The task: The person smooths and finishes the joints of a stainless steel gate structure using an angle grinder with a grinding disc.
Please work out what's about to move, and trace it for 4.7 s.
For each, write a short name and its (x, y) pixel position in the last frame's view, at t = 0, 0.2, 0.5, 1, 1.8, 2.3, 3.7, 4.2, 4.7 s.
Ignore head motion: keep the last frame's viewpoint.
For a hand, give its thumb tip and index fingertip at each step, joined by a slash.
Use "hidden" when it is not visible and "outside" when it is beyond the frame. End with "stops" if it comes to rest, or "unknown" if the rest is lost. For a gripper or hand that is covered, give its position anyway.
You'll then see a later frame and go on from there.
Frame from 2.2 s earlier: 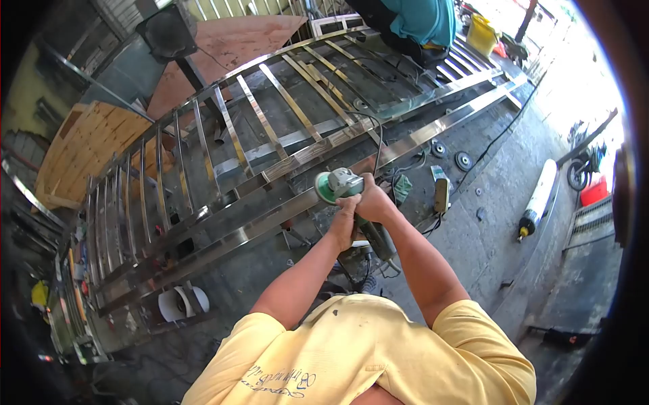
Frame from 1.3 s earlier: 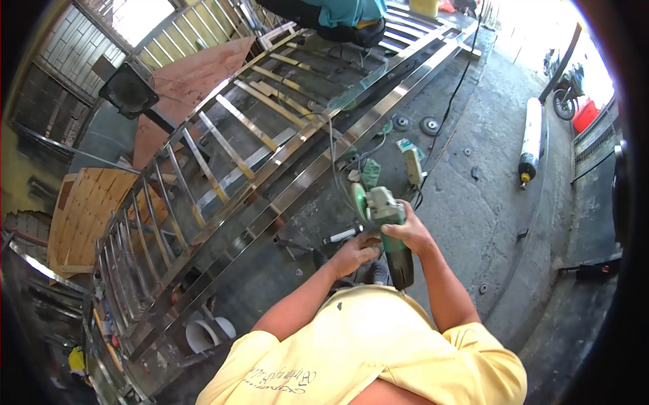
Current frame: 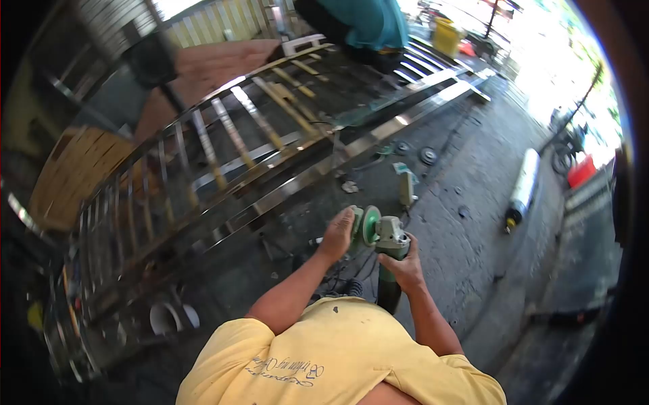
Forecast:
green angle grinder with disc: (390, 248) (377, 252) (361, 263) (281, 311) (145, 309) (127, 275) (126, 277) (124, 282) (134, 279)
green polishing compound bar: (356, 222) (342, 226) (319, 268) (267, 340) (228, 387) (149, 370) hidden hidden hidden
left hand: (351, 213)/(356, 208) (344, 227)/(339, 216) (318, 273)/(310, 257) (254, 389)/(257, 395) (222, 382)/(230, 390) (144, 362)/(144, 369) (102, 308)/(100, 304) (106, 307)/(104, 303) (107, 306)/(106, 303)
right hand: (381, 258)/(402, 235) (370, 255)/(387, 235) (356, 258)/(367, 239) (274, 318)/(281, 292) (144, 303)/(144, 309) (121, 277)/(130, 270) (122, 290)/(132, 269) (121, 293)/(128, 272) (134, 293)/(133, 274)

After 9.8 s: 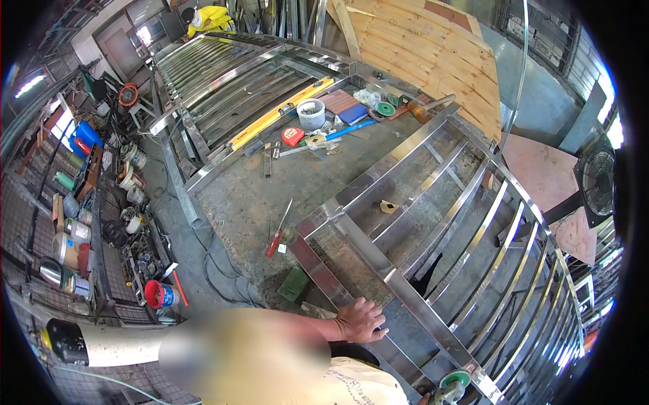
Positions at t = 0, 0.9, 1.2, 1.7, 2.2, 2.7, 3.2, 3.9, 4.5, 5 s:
right hand: (425, 393)/(452, 403) (427, 393)/(457, 401) (428, 391)/(460, 398) stops

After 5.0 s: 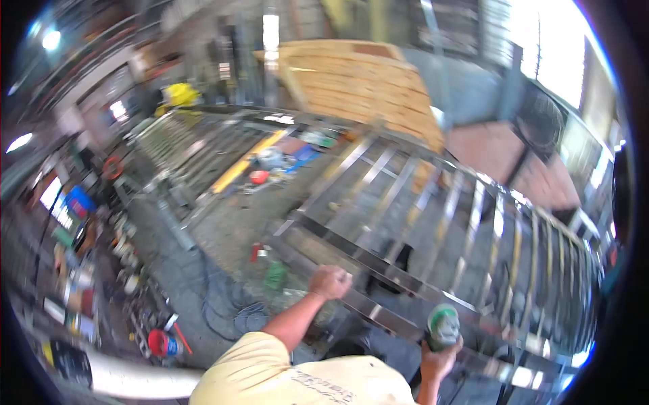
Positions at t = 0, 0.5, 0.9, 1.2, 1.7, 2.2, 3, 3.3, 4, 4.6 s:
green angle grinder with disc: (442, 330) (443, 331) (452, 341) (458, 341) (446, 277) (448, 240) (456, 216) (447, 241) (439, 276) (436, 240)
right hand: (424, 345)/(460, 333) (426, 345)/(460, 335) (439, 348)/(466, 337) (448, 347)/(472, 335) (438, 286)/(461, 269) (442, 247)/(460, 234) (451, 221)/(467, 209) (443, 249)/(460, 233) (440, 283)/(451, 268) (435, 250)/(448, 233)

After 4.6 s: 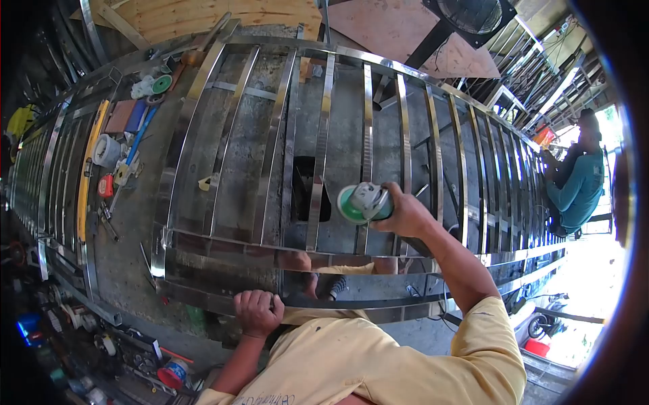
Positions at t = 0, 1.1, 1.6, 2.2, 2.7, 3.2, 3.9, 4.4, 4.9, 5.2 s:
green angle grinder with disc: (372, 206) (383, 77) (381, 97) (385, 222) (344, 263) (338, 216) (346, 106) (343, 64) (345, 91) (339, 154)
right hand: (376, 227)/(386, 187) (377, 83)/(394, 65) (376, 107)/(391, 83) (386, 244)/(402, 205) (346, 284)/(357, 241) (337, 236)/(351, 194) (340, 116)/(357, 91) (334, 70)/(353, 52) (338, 102)/(354, 75) (339, 171)/(352, 139)

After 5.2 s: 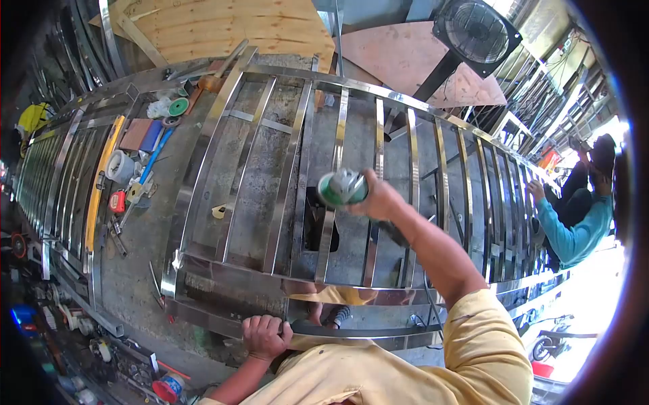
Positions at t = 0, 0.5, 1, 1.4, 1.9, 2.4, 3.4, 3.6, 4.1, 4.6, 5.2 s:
green angle grinder with disc: (351, 191) (342, 290) (343, 272) (351, 196) (349, 183) (345, 281) (285, 215) (304, 163) (314, 96) (307, 113) (289, 231)
left hand: (286, 325)/(279, 327) (293, 331)/(286, 330) (377, 270)/(372, 251) (379, 186)/(371, 176) (379, 175)/(371, 169) (383, 269)/(371, 264) (286, 203)/(276, 188) (254, 229)/(247, 220) (251, 255)/(245, 249) (252, 254)/(243, 249) (234, 257)/(223, 245)
right hand: (351, 209)/(364, 177) (344, 313)/(356, 269) (355, 283)/(351, 268) (359, 208)/(354, 191) (353, 194)/(347, 175) (353, 290)/(346, 268) (292, 221)/(297, 192) (295, 179)/(312, 147) (301, 106)/(325, 83) (297, 123)/(315, 92) (287, 252)/(301, 212)

